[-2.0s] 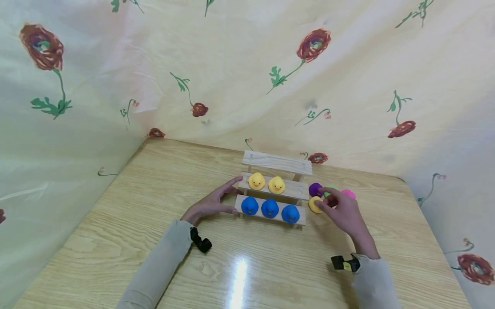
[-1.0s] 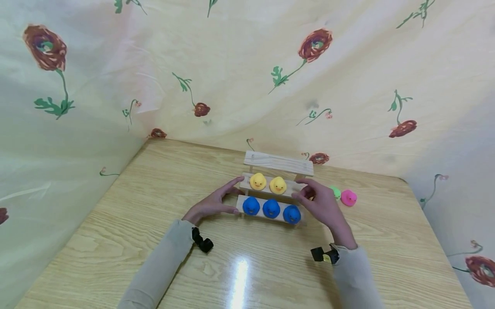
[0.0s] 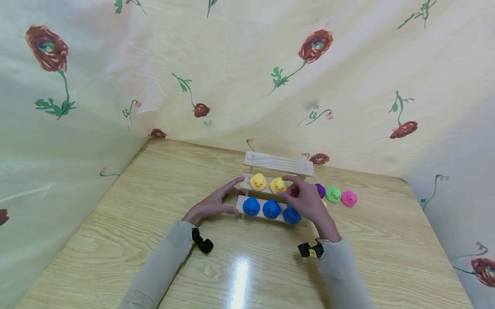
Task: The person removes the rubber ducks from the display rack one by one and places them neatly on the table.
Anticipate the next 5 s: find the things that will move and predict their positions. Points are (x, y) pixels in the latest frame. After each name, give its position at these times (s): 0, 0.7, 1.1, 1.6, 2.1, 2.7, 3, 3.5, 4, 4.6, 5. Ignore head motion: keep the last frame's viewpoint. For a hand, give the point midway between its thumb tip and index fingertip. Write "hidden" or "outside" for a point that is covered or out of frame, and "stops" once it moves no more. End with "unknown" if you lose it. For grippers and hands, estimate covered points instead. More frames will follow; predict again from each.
yellow rubber duck: (278, 185) (278, 183) (279, 183) (282, 184) (289, 185) (301, 188) (308, 191) (318, 194) (330, 197) (336, 201) (336, 204)
right hand: (288, 187) (287, 185) (288, 185) (291, 186) (299, 187) (309, 191) (317, 193) (329, 195) (340, 198) (346, 202) (346, 206)

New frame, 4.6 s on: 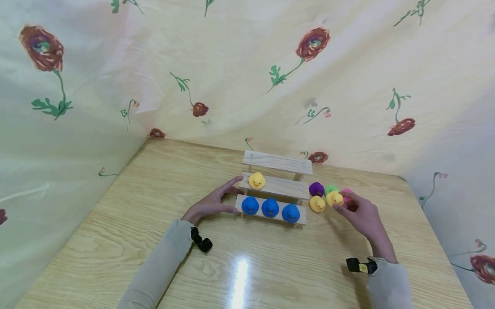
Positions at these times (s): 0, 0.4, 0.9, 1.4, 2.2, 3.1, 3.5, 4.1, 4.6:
right hand: (345, 200) (344, 204) (344, 205) (343, 208) (343, 206) (334, 195) (319, 192) (300, 189) (287, 188)

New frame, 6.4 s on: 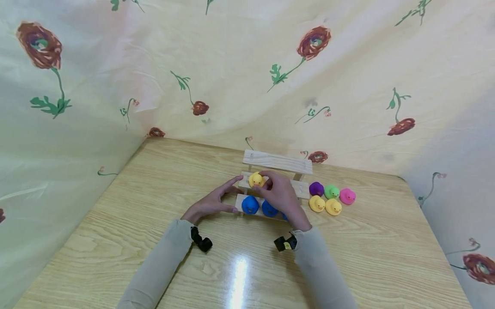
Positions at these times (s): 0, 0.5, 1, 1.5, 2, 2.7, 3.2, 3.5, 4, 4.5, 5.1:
yellow rubber duck: (256, 179) (258, 179) (263, 181) (273, 184) (281, 186) (298, 189) (312, 192) (319, 194) (335, 197) (344, 198) (351, 202)
right hand: (263, 181) (265, 181) (270, 181) (280, 185) (289, 188) (306, 191) (322, 193) (329, 194) (343, 197) (354, 198) (360, 203)

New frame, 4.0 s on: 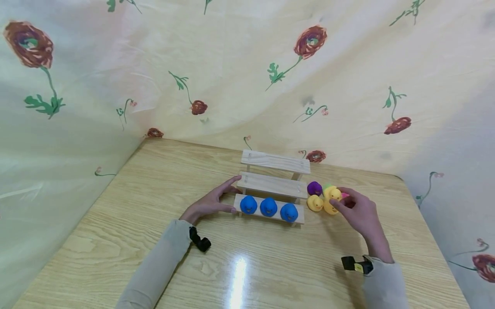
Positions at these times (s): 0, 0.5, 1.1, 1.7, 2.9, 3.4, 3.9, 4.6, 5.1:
yellow rubber duck: (333, 195) (342, 196) (349, 200) (348, 206) stops
right hand: (341, 194) (352, 196) (358, 201) (358, 207) (358, 211) (359, 209) (362, 205) (350, 199) (330, 200)

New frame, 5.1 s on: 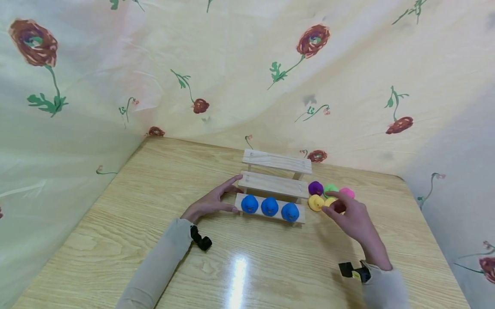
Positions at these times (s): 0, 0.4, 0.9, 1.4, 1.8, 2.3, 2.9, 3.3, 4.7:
blue rubber duck: (290, 212) (290, 212) (290, 212) (290, 212) (290, 211) (289, 211) (292, 210) (298, 210) (318, 212)
right hand: (332, 201) (320, 203) (307, 208) (301, 211) (299, 215) (298, 215) (300, 213) (306, 211) (326, 214)

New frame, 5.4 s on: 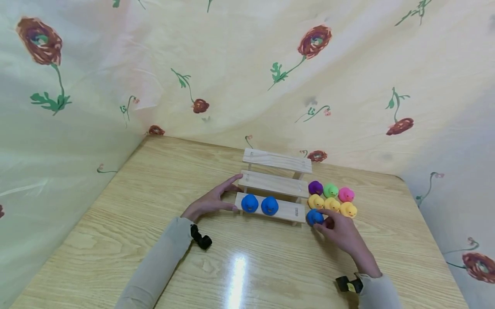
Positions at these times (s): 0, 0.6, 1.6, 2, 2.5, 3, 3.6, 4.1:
right hand: (323, 219) (323, 219) (328, 212) (318, 207) (302, 204) (289, 202) (277, 206) (276, 207)

